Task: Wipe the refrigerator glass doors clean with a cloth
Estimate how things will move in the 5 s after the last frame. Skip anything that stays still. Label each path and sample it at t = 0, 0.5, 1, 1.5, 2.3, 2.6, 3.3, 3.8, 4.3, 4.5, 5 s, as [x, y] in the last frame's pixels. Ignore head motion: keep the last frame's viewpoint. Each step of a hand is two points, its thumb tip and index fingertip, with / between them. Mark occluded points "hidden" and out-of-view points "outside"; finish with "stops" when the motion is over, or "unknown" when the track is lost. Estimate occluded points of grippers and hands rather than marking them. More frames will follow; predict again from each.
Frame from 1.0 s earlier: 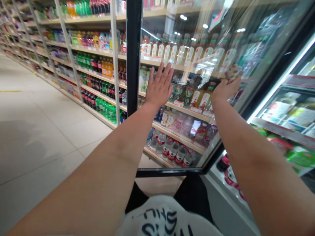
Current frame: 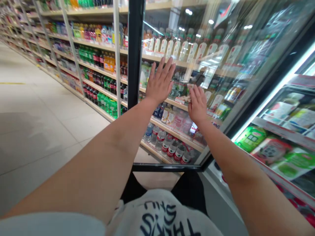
patterned beige cleaning cloth: [191, 96] [224, 105] [186, 120] [186, 111] [205, 86] [233, 75] [226, 69] [230, 40] [187, 55] [194, 60] [225, 39]
left hand: [172, 83]/[176, 65] [164, 103]/[170, 90] [164, 103]/[169, 90] [164, 103]/[169, 90] [164, 103]/[169, 90] [165, 103]/[170, 91] [183, 63]/[187, 24] [183, 67]/[187, 22] [177, 49]/[182, 22] [177, 50]/[183, 21] [184, 55]/[184, 23]
right hand: [192, 102]/[190, 88] [216, 110]/[227, 101] [188, 124]/[185, 114] [188, 116]/[189, 103] [205, 92]/[207, 78] [226, 86]/[241, 74] [219, 80]/[233, 63] [225, 52]/[240, 36] [190, 67]/[191, 44] [196, 69]/[196, 47] [220, 56]/[235, 35]

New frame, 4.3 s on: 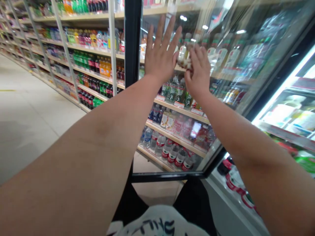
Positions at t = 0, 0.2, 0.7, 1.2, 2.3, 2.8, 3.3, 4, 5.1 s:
patterned beige cleaning cloth: [188, 60] [195, 65] [226, 42] [233, 47] [212, 64] [220, 69] [180, 86] [219, 81] [247, 103]
left hand: [178, 53]/[182, 26] [177, 54]/[183, 25] [185, 60]/[185, 27] [176, 54]/[182, 26] [176, 75]/[176, 48] [176, 75]/[176, 48] [176, 82]/[178, 47] [180, 80]/[174, 49] [216, 79]/[226, 45]
right hand: [192, 72]/[192, 48] [198, 74]/[197, 51] [221, 60]/[236, 38] [229, 65]/[241, 43] [208, 72]/[217, 54] [219, 80]/[228, 63] [183, 96]/[180, 79] [215, 91]/[226, 76] [239, 107]/[251, 100]

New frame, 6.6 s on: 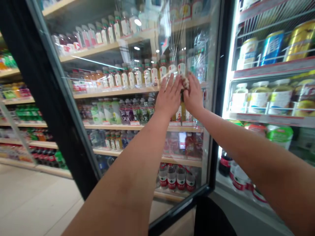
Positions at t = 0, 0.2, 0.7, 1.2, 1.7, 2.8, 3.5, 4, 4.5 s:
patterned beige cleaning cloth: [186, 83] [194, 78] [163, 71] [180, 59] [177, 59] [172, 47] [145, 68] [156, 66] [153, 75]
left hand: [180, 95]/[183, 81] [178, 95]/[179, 80] [149, 77]/[154, 57] [141, 85]/[139, 59] [134, 80]/[134, 57] [137, 80]/[132, 57] [143, 85]/[138, 56] [145, 85]/[133, 57] [144, 85]/[137, 55]
right hand: [188, 91]/[189, 75] [194, 87]/[196, 72] [171, 79]/[168, 60] [175, 69]/[178, 54] [174, 73]/[179, 57] [167, 62]/[172, 46] [154, 76]/[148, 56] [160, 77]/[160, 58] [160, 84]/[155, 67]

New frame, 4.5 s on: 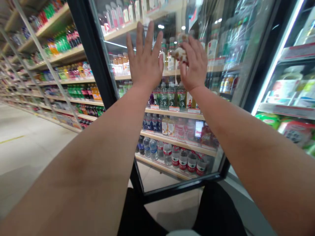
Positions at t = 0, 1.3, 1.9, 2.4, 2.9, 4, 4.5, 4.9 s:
patterned beige cleaning cloth: [181, 53] [166, 50] [173, 59] [174, 53] [168, 44] [144, 29] [153, 42] [148, 31]
left hand: [171, 64]/[169, 29] [171, 77]/[183, 50] [175, 82]/[188, 68] [170, 67]/[183, 57] [165, 67]/[175, 53] [157, 61]/[157, 34] [160, 69]/[167, 51] [155, 63]/[161, 44]
right hand: [186, 64]/[184, 43] [165, 66]/[164, 34] [196, 55]/[210, 43] [190, 61]/[201, 44] [192, 61]/[201, 45] [186, 67]/[187, 48] stops

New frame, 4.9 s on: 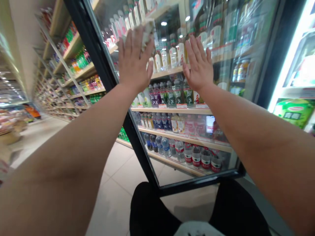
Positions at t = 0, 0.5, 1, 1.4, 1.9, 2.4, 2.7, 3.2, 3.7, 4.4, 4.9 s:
patterned beige cleaning cloth: [144, 36] [152, 58] [167, 70] [171, 73] [158, 55] [151, 47] [163, 66] [148, 50] [167, 72] [152, 62] [169, 78]
left hand: [154, 65]/[158, 45] [154, 79]/[162, 61] [166, 88]/[177, 73] [167, 88]/[179, 75] [162, 75]/[170, 55] [161, 73]/[166, 52] [165, 83]/[172, 66] [160, 77]/[167, 56] [166, 89]/[176, 74] [161, 85]/[167, 69] [164, 86]/[173, 74]

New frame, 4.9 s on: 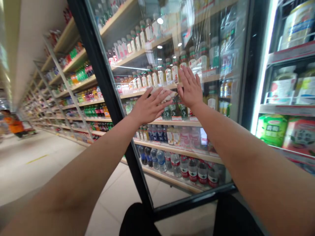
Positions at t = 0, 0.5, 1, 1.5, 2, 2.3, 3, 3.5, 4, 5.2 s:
patterned beige cleaning cloth: [165, 96] [150, 76] [146, 70] [165, 94] [158, 95] [152, 80] [155, 79] [159, 77] [162, 82] [166, 94]
left hand: [160, 102]/[168, 92] [157, 94]/[161, 80] [156, 91]/[158, 75] [160, 106]/[169, 94] [161, 111]/[168, 98] [157, 95]/[161, 79] [160, 94]/[163, 80] [164, 90]/[166, 75] [163, 97]/[170, 86] [163, 108]/[173, 97]

